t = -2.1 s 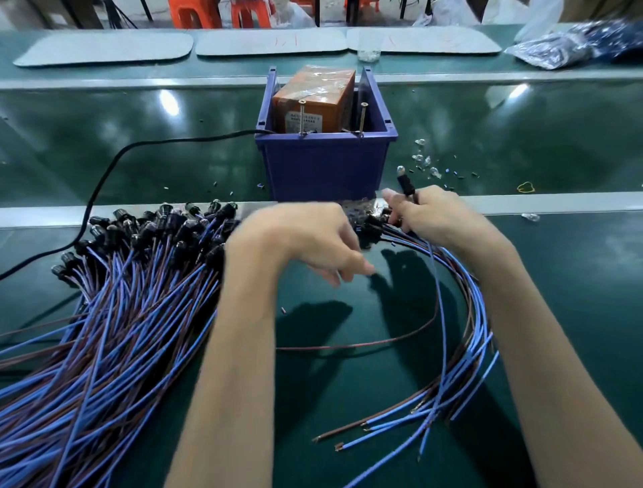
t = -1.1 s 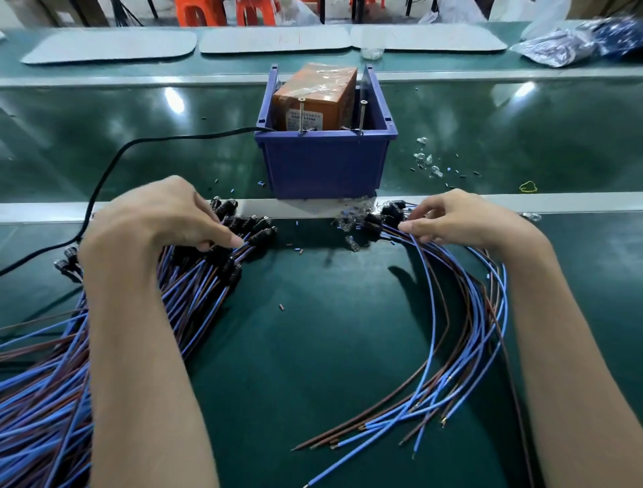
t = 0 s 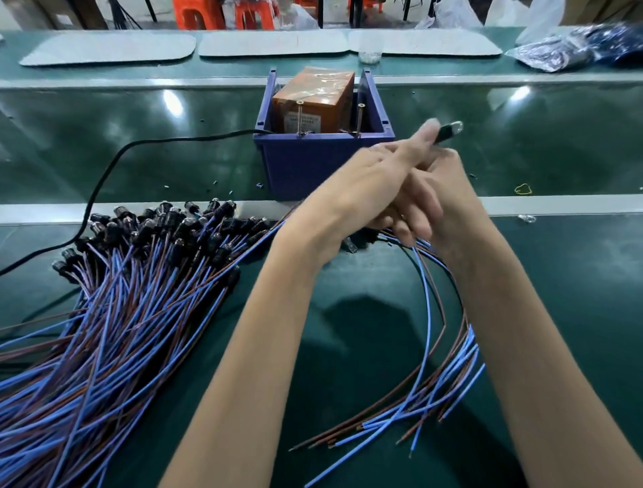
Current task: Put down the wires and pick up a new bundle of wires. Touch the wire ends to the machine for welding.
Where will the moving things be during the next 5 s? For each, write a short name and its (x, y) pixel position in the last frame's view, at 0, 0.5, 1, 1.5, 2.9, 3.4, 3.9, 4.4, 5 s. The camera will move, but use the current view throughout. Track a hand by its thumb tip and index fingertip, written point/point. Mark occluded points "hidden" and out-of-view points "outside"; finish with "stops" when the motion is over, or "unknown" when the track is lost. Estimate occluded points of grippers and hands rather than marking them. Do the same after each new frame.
small bulb socket with blue and brown wires: (267, 235) (368, 138) (371, 212) (389, 289) (387, 240) (384, 247) (388, 249) (394, 247) (398, 246)
left hand: (435, 121)/(435, 217) (292, 100)/(328, 114) (258, 125)/(290, 120) (369, 200)/(389, 217) (291, 145)/(283, 141) (284, 151)/(300, 147) (287, 150)/(302, 145) stops
right hand: (378, 150)/(367, 174) (490, 102)/(485, 130) (459, 110)/(437, 129) (361, 182)/(367, 181) (402, 155)/(398, 155) (385, 167)/(377, 146) (379, 171)/(368, 150) (383, 170)/(367, 155) (385, 171)/(368, 157)

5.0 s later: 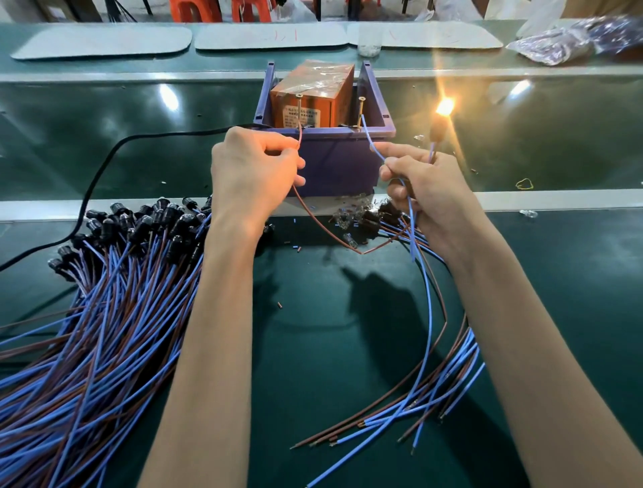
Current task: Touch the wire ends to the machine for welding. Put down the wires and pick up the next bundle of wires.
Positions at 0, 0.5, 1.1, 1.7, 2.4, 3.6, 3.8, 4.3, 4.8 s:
small bulb socket with blue and brown wires: (400, 241) (400, 242) (411, 301) (402, 335) (435, 335) (445, 334) stops
small bulb socket with blue and brown wires: hidden hidden hidden hidden hidden (185, 306) (211, 299) (272, 283) (308, 179)
left hand: (288, 147)/(304, 138) (286, 149)/(306, 148) (318, 209)/(301, 236) (420, 319)/(393, 331) (250, 240)/(222, 231) (275, 233)/(263, 229) (342, 200)/(336, 194) (360, 170)/(389, 209) (274, 158)/(294, 142)
right hand: (386, 166)/(369, 151) (386, 168)/(368, 152) (363, 188)/(358, 217) (387, 197)/(398, 201) (377, 230)/(398, 237) (344, 225)/(349, 222) (300, 251)/(295, 244) (391, 136)/(384, 147) (453, 123)/(458, 135)

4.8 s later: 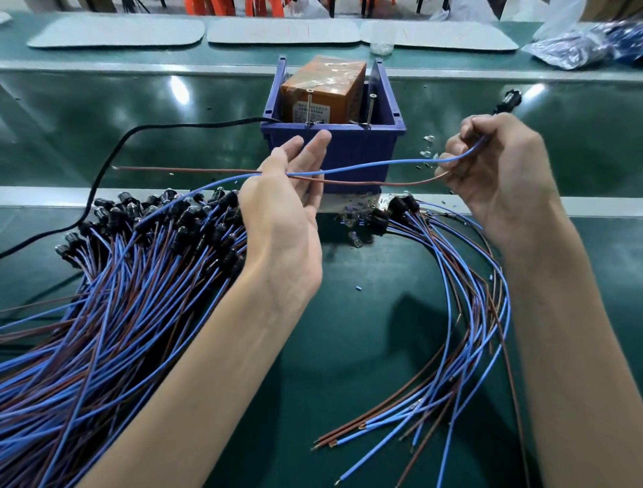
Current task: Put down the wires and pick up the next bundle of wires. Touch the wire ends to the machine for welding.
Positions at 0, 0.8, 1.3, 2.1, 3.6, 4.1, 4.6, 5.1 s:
small bulb socket with blue and brown wires: (316, 175) (396, 273) (399, 283) (382, 244) (382, 241) (376, 241) stops
left hand: (283, 152)/(304, 136) (376, 215)/(397, 209) (397, 239)/(402, 226) (303, 157)/(290, 143) (281, 168)/(294, 154) (283, 169)/(293, 164) (285, 165)/(285, 145) (292, 166)/(303, 145)
right hand: (465, 123)/(470, 135) (374, 152)/(365, 168) (345, 191)/(352, 197) (395, 148)/(397, 151) (401, 156)/(398, 150) (410, 158)/(396, 153) (402, 165)/(395, 144) (400, 162)/(387, 145)

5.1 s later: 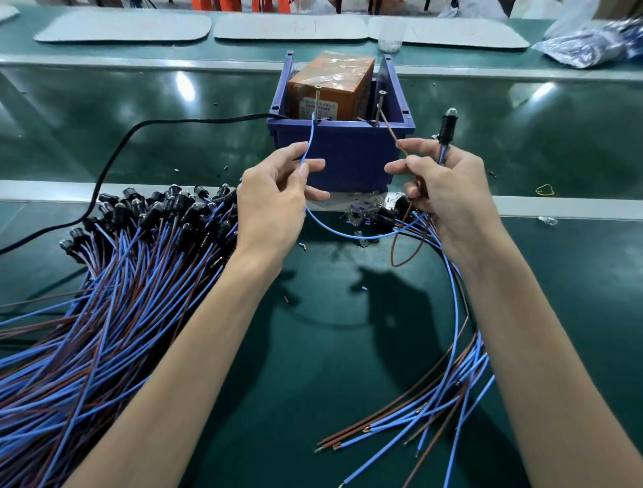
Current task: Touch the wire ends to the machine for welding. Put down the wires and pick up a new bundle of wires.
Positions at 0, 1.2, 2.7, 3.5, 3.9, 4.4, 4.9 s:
small bulb socket with blue and brown wires: (384, 236) (391, 236) (432, 315) (411, 309) (420, 317) (423, 336) (427, 338)
left hand: (299, 164)/(311, 142) (300, 167)/(317, 146) (323, 271)/(296, 295) (406, 315)/(387, 318) (387, 324)/(346, 317) (256, 256)/(237, 229) (339, 198)/(333, 197)
right hand: (409, 161)/(396, 143) (414, 162)/(401, 149) (370, 197)/(359, 227) (421, 173)/(411, 198) (413, 214)/(409, 222) (409, 228)/(431, 234) (338, 229)/(344, 226)

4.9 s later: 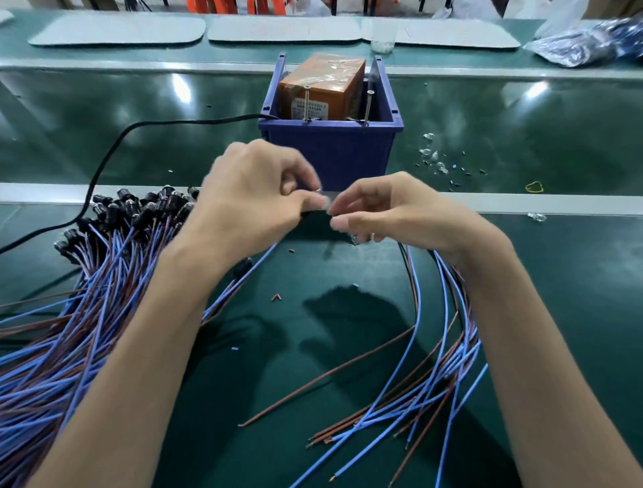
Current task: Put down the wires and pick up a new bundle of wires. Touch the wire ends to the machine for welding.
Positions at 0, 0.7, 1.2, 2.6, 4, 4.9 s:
small bulb socket with blue and brown wires: (414, 332) (414, 338) (442, 338) hidden hidden hidden
small bulb socket with blue and brown wires: (226, 292) (275, 273) (292, 232) (403, 290) (375, 237) (372, 245)
left hand: (327, 196)/(320, 195) (416, 329)/(371, 337) (368, 159)/(386, 180) (387, 204)/(383, 211) (281, 168)/(289, 151) (283, 172)/(297, 154)
right hand: (327, 226)/(332, 224) (404, 119)/(390, 146) (446, 68)/(414, 113) (363, 183)/(375, 186) (408, 155)/(397, 128) (378, 161)/(368, 137)

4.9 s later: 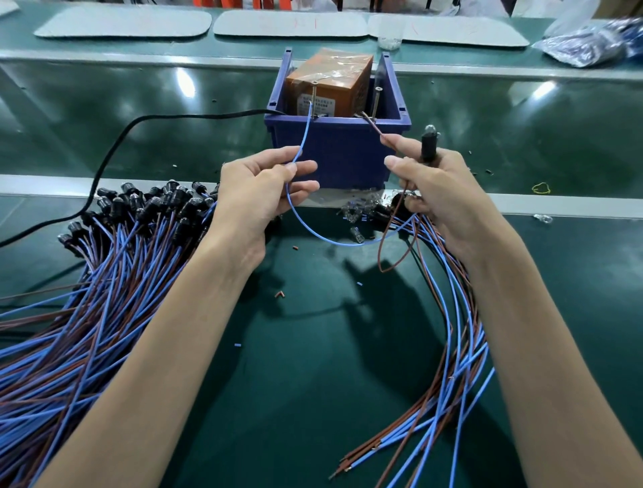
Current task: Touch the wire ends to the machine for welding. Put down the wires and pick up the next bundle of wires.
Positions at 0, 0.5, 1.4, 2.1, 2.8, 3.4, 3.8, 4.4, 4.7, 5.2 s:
small bulb socket with blue and brown wires: (377, 244) (372, 244) (368, 238) (368, 238) (376, 278) (397, 317) (383, 309) (443, 348) (442, 348) (448, 349)
small bulb socket with blue and brown wires: hidden hidden hidden hidden hidden hidden hidden hidden (190, 331) (186, 314)
left hand: (289, 169)/(303, 150) (291, 169)/(305, 151) (280, 168)/(293, 151) (275, 165)/(284, 146) (321, 174)/(316, 199) (356, 289)/(365, 266) (335, 320)/(337, 294) (319, 274)/(312, 248) (261, 272)/(244, 241) (392, 195)/(390, 187)
right hand: (384, 159)/(375, 134) (386, 156)/(384, 132) (394, 151)/(395, 149) (385, 155)/(388, 157) (388, 153)/(365, 185) (388, 170)/(392, 212) (401, 192)/(403, 204) (407, 239)/(417, 234) (405, 244)/(416, 235) (347, 260)/(342, 237)

